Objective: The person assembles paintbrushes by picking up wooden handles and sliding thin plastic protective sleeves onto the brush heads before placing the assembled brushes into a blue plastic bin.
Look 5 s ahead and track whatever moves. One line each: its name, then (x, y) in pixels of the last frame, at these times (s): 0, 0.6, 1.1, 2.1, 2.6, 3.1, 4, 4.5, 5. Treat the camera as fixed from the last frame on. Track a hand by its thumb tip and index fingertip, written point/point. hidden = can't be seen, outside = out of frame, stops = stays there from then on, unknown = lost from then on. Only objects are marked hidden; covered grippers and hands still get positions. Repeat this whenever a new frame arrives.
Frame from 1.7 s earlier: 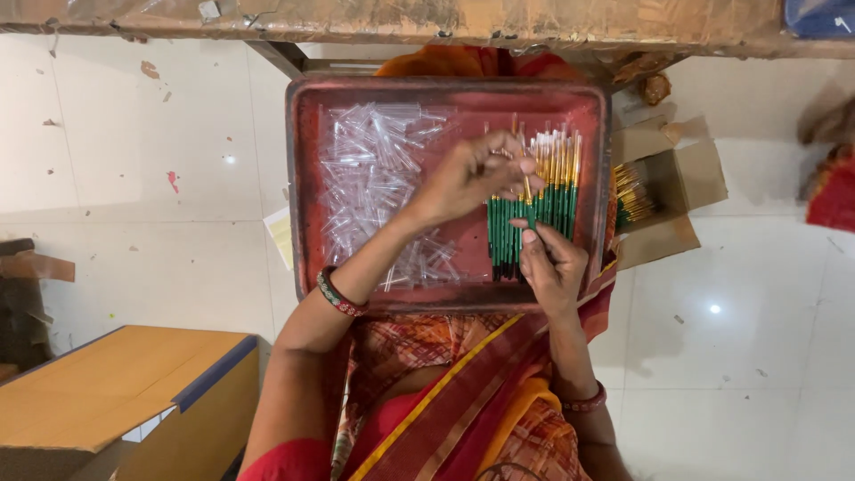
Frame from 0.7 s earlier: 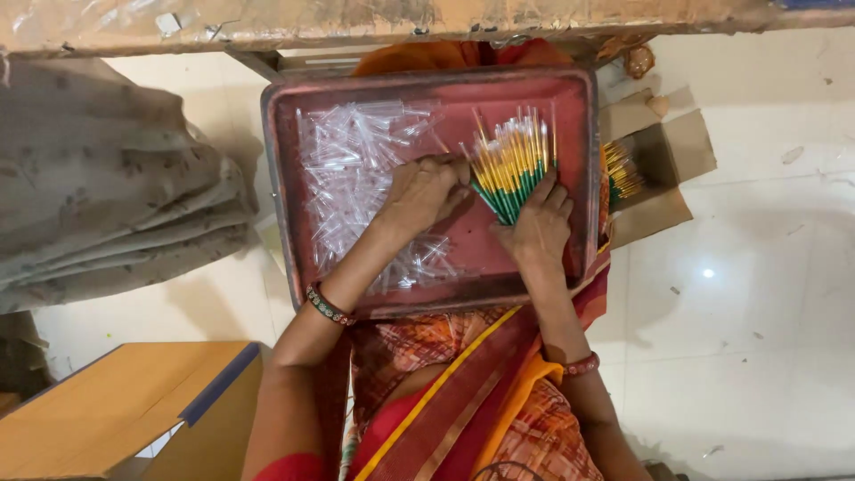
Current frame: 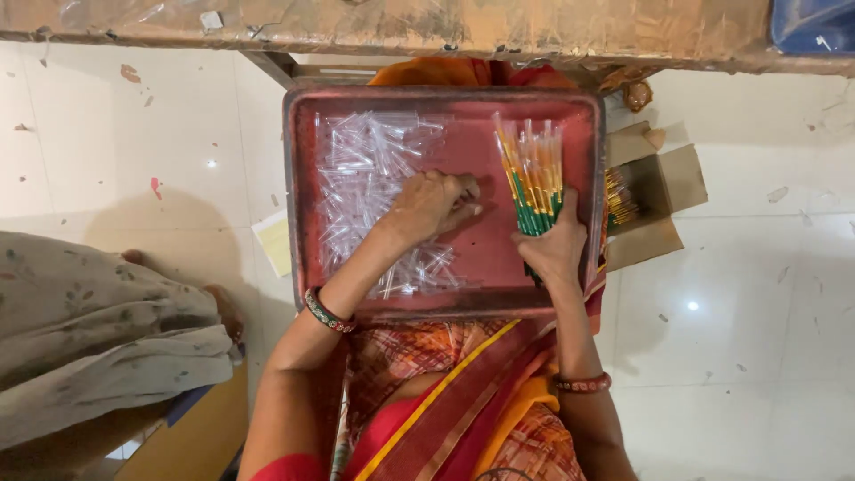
bundle of green paintbrushes with clear sleeves: (534, 198) (531, 198) (501, 148) outside outside outside outside outside outside
left hand: (480, 211)/(472, 193) (561, 235)/(539, 153) (531, 176)/(514, 114) (548, 339)/(554, 309) (537, 331)/(556, 297) (537, 317)/(554, 284) unknown
right hand: (517, 230)/(559, 189) (495, 222)/(517, 180) (469, 227)/(507, 170) outside outside outside outside unknown

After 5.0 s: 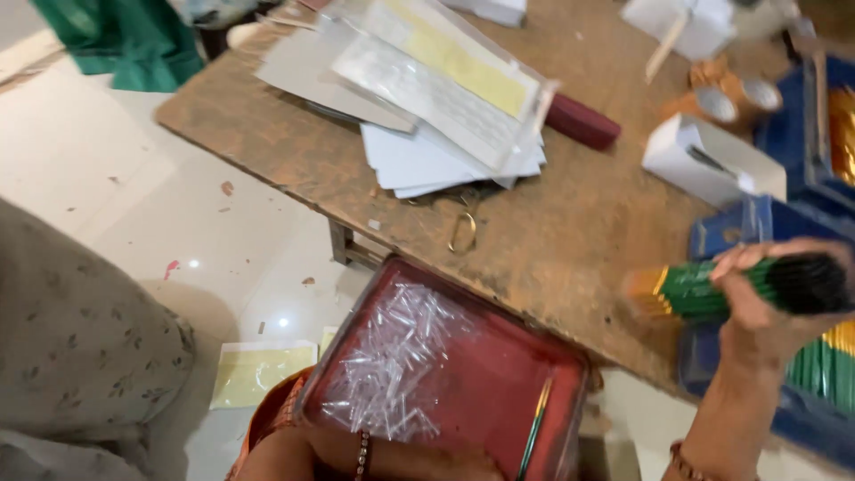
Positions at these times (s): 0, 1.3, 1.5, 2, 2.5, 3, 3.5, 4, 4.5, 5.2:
bundle of green paintbrushes with clear sleeves: (715, 287) (634, 399) (631, 392) (701, 306) (675, 296) (683, 291) (688, 282) (674, 280) (678, 277) (685, 280)
left hand: outside (606, 361)/(632, 408) (637, 395)/(651, 420) (722, 335)/(750, 272) (663, 296)/(670, 269) (664, 282)/(660, 279) (667, 265)/(666, 265) (661, 304)/(668, 271) (666, 289)/(669, 259) (667, 286)/(670, 261)
right hand: (720, 261)/(780, 253) (610, 423)/(606, 407) (557, 431)/(570, 433) (615, 324)/(663, 307) (616, 299)/(649, 282) (622, 299)/(657, 280) (626, 297)/(659, 278) (609, 303)/(641, 281) (623, 299)/(657, 281) (630, 299)/(672, 283)

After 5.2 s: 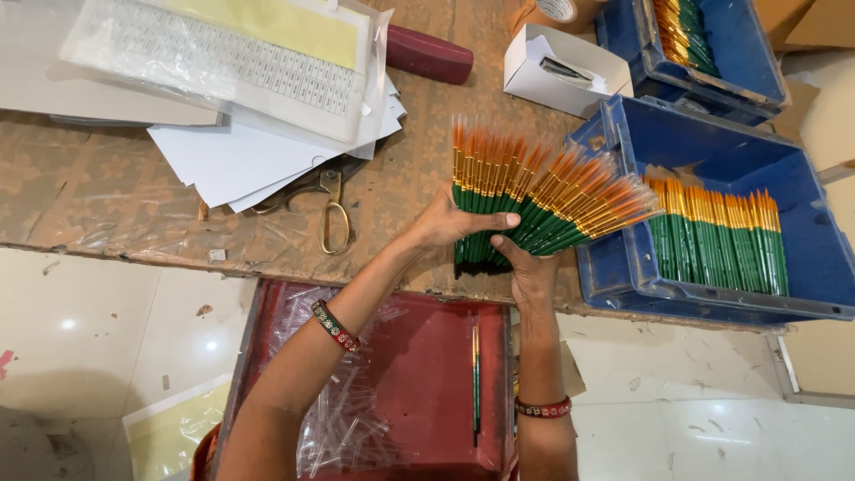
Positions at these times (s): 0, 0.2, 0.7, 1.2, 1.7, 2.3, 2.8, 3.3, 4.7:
bundle of green paintbrushes with clear sleeves: (530, 203) (519, 211) (494, 186) (499, 189) (509, 195) (501, 193) (504, 195) (505, 194) (519, 212)
left hand: (512, 220)/(510, 190) (519, 239)/(514, 195) (509, 222)/(505, 187) (502, 231)/(503, 199) (504, 238)/(507, 205) (501, 227)/(500, 188) (501, 230)/(500, 194) (501, 230)/(497, 188) (510, 225)/(501, 196)
right hand: (494, 239)/(524, 207) (471, 253)/(489, 226) (455, 235)/(509, 208) (455, 239)/(529, 209) (456, 241)/(529, 207) (450, 248)/(525, 204) (449, 247)/(526, 206) (445, 248)/(525, 205) (502, 236)/(519, 219)

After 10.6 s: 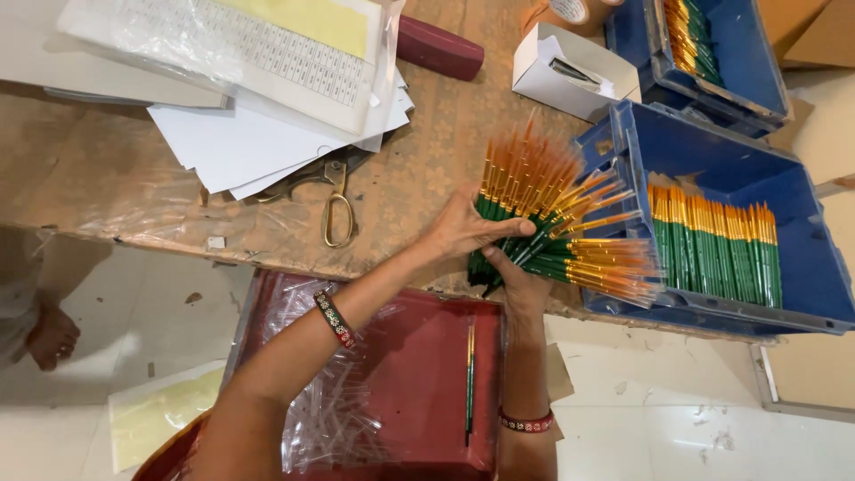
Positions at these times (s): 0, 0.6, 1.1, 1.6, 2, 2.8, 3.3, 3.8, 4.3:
bundle of green paintbrushes with clear sleeves: (545, 219) (549, 223) (549, 222) (530, 216) (505, 202) (509, 214) (614, 378) (541, 424) (520, 422)
left hand: (530, 233)/(524, 208) (527, 214)/(526, 202) (531, 223)/(528, 208) (529, 248)/(525, 207) (531, 233)/(519, 193) (526, 255)/(522, 199) (514, 292)/(512, 227) (499, 280)/(479, 238) (507, 276)/(488, 247)
right hand: (487, 249)/(519, 220) (503, 244)/(530, 222) (500, 243)/(528, 220) (486, 243)/(505, 221) (472, 241)/(490, 224) (449, 248)/(474, 221) (569, 373)/(585, 360) (513, 429)/(530, 431) (507, 425)/(517, 441)

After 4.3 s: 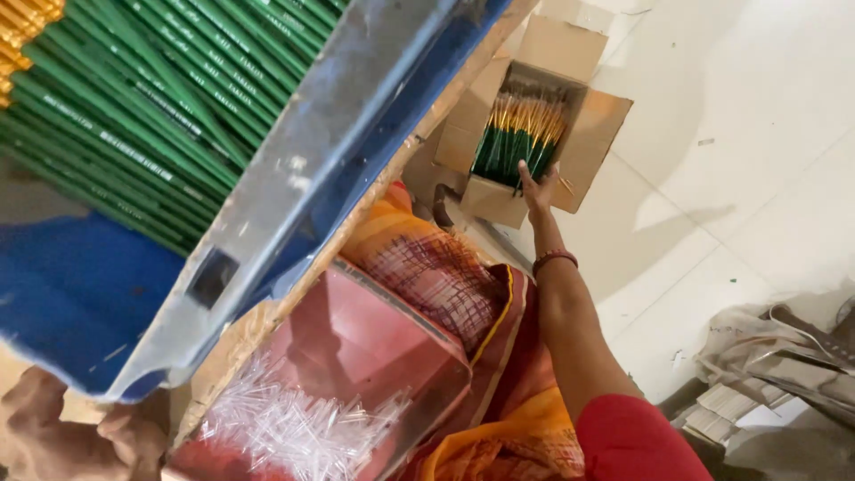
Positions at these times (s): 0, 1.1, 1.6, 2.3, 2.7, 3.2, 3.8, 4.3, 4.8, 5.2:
bundle of green paintbrushes with bare orange tips: hidden hidden outside outside outside hidden outside (257, 392) (300, 386) (310, 383)
left hand: (122, 393)/(79, 361) outside outside outside outside (386, 455)/(381, 413) (416, 443)/(409, 420) (231, 437)/(220, 414) (287, 440)/(288, 406) (285, 430)/(294, 393)

